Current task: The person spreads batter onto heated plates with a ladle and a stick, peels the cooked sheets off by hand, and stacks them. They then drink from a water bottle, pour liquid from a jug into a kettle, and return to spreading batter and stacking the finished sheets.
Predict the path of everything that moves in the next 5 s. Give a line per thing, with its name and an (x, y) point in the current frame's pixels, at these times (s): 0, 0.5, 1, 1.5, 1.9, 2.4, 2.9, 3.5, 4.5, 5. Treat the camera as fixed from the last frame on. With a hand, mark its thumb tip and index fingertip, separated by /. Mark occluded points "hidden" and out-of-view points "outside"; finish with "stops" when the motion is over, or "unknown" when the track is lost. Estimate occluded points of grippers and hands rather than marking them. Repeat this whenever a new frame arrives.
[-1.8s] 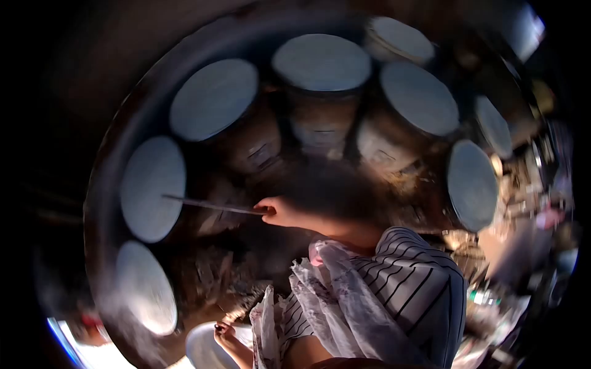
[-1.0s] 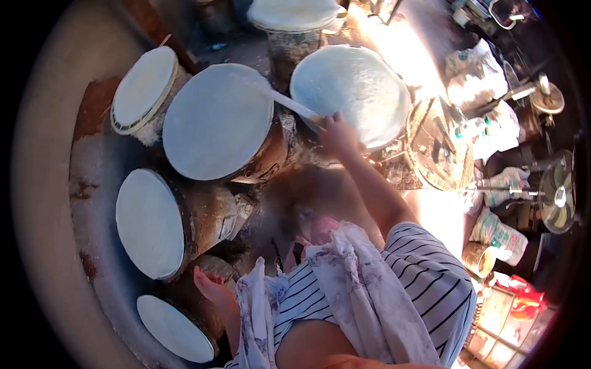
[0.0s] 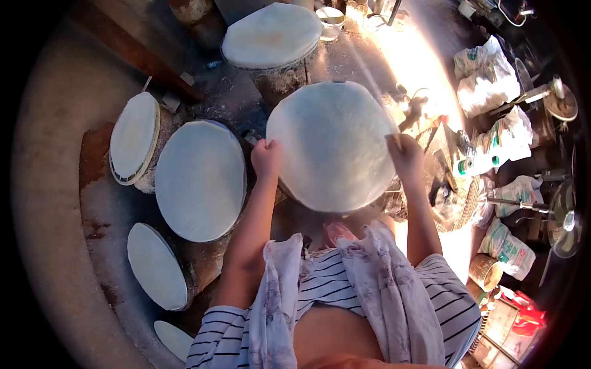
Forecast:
long flat spreading stick: (375, 94) (381, 58) (257, 101) (220, 105) (177, 237) (241, 357) outside (334, 365) outside outside
metal ladle with blue handle: hidden hidden hidden hidden hidden (355, 355) (355, 359) (343, 355) outside outside
round thin cooked sheet: (332, 146) (193, 110) (128, 135) (135, 69) stops
left hand: (273, 141)/(273, 148) (133, 96)/(133, 100) (139, 148)/(140, 142) (143, 150)/(133, 141) (240, 287)/(224, 289) outside (355, 356)/(356, 355) (341, 357)/(340, 356) outside outside
right hand: (389, 140)/(394, 142) (395, 115)/(393, 117) (279, 137)/(288, 141) (248, 148)/(252, 148) (213, 235)/(214, 233) (236, 340)/(228, 347) outside/(320, 366) (326, 362)/(327, 362) outside outside

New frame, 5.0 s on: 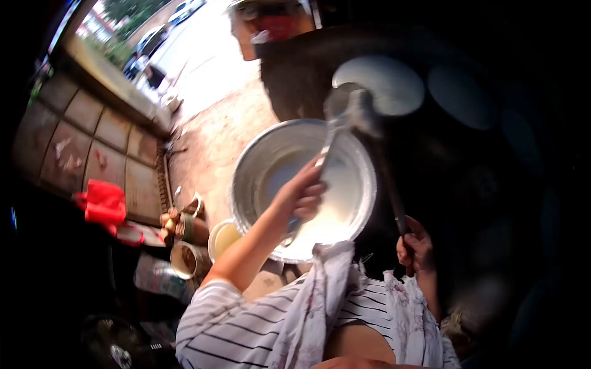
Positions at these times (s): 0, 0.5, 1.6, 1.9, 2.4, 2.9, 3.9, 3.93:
long flat spreading stick: (393, 192) (484, 255) outside outside outside outside outside outside
metal ladle with blue handle: (326, 150) (495, 217) outside outside outside outside hidden hidden
left hand: (313, 169)/(325, 153) (487, 216)/(480, 218) outside outside outside outside unknown
right hand: (406, 235)/(401, 216) (455, 300)/(461, 286) outside outside outside outside outside outside

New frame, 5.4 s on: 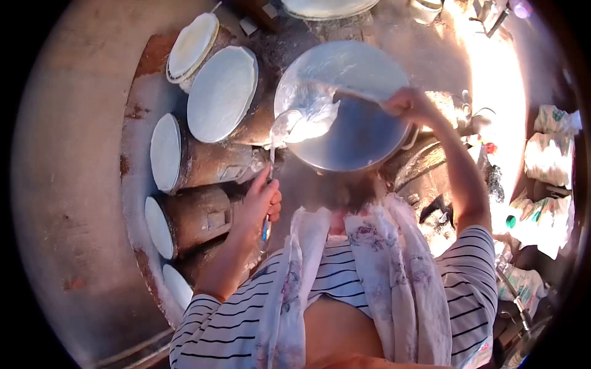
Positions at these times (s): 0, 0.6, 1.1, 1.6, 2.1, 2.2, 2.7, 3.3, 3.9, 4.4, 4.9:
long flat spreading stick: (355, 93) (306, 175) (294, 163) (320, 178) (336, 192) (364, 161) (381, 127) (401, 131) (390, 138) (376, 153) (368, 150)
metal ladle with blue handle: (272, 161) (211, 150) (171, 176) (183, 181) (224, 160) (235, 158) (288, 141) (309, 114) (296, 103) (271, 139) (265, 150)
left hand: (275, 188)/(269, 172) (209, 172)/(217, 151) (172, 189)/(176, 173) (185, 199)/(187, 175) (223, 184)/(227, 156) (233, 181)/(237, 154) (287, 164)/(292, 136) (311, 135)/(317, 108) (292, 102)/(280, 115) (290, 103)/(279, 116) (257, 142)/(245, 153)
right hand: (401, 117)/(391, 106) (336, 198)/(339, 181) (283, 190)/(292, 186) (312, 216)/(319, 208) (340, 223)/(345, 214) (367, 209)/(371, 200) (400, 177)/(401, 166) (399, 181)/(404, 164) (389, 186)/(391, 168) (376, 189)/(378, 176) (362, 180)/(367, 169)

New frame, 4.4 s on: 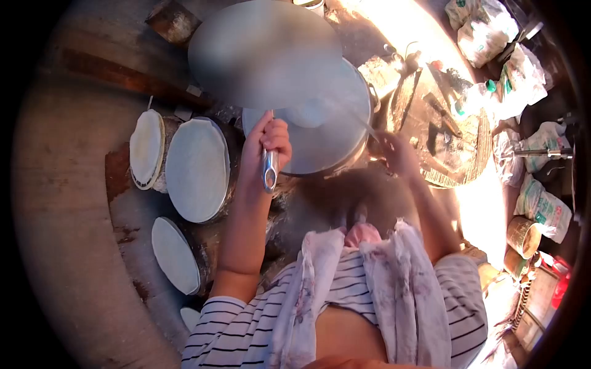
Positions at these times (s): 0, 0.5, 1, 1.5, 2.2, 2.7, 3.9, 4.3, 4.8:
long flat spreading stick: (358, 120) (351, 119) (332, 135) (295, 201) (321, 362) (271, 332) (224, 244) (273, 236) (289, 203)
metal ladle with blue handle: (270, 152) (271, 155) (235, 171) (216, 286) outside hidden hidden hidden hidden
left hand: (267, 112)/(265, 126) (260, 156)/(255, 172) (223, 175)/(220, 189) (228, 312)/(215, 311) (408, 366)/(409, 366) outside/(365, 366) (202, 280)/(198, 273) (229, 308)/(225, 299) (301, 331)/(299, 327)
right hand: (380, 148)/(374, 137) (364, 146)/(362, 136) (361, 180)/(358, 170) (348, 190)/(339, 187) (326, 341)/(320, 345) (285, 321)/(275, 320) (256, 231)/(246, 226) (282, 217)/(281, 212) (281, 187)/(280, 185)

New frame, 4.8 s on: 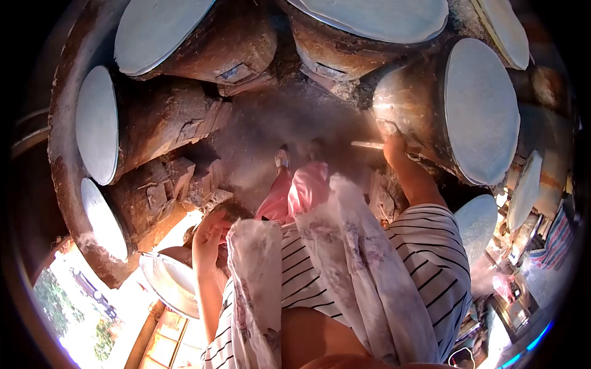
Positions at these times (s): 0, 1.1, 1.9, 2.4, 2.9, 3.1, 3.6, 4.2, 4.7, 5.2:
long flat spreading stick: (368, 145) (162, 268) hidden hidden hidden hidden hidden hidden hidden hidden
clear plastic water bottle: (403, 345) (403, 345) (403, 345) (406, 336) outside outside outside outside outside outside
green bottle cap: (407, 359) (407, 359) (407, 359) outside outside outside outside outside stops
left hand: (220, 225)/(223, 213) (197, 284)/(198, 277) (384, 295)/(391, 276) (394, 327)/(413, 324) outside/(378, 367) outside outside outside outside outside
right hand: (392, 148)/(393, 144) (186, 274)/(183, 269) (395, 335)/(398, 335) (411, 335)/(407, 337) outside outside outside outside stops

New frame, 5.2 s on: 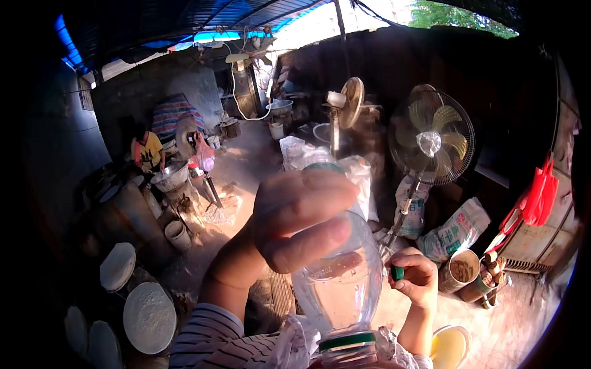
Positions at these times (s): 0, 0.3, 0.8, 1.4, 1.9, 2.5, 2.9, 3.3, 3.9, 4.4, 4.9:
clear plastic water bottle: (335, 263) (365, 273) (341, 303) (349, 287) (332, 240) (292, 220) (264, 243) (251, 277) (245, 286) stops
green bottle cap: (397, 273) (423, 255) (357, 288) hidden hidden (287, 207) (271, 241) (255, 279) (248, 289) stops
left hand: (356, 255)/(342, 231) (369, 286)/(377, 244) (339, 322)/(352, 301) (352, 300)/(352, 283) (337, 251)/(335, 243) (301, 222)/(289, 221) (273, 241)/(263, 246) (255, 278)/(253, 285) (248, 287)/(246, 295) stops
right hand: (395, 288)/(397, 263) (417, 285)/(425, 250) (365, 300)/(356, 288) (360, 278)/(363, 277) (341, 241)/(346, 239) (291, 214)/(286, 213) (277, 244)/(271, 247) (265, 234)/(262, 236) (271, 233)/(270, 234) (264, 232)/(262, 233) (242, 243)/(239, 241)

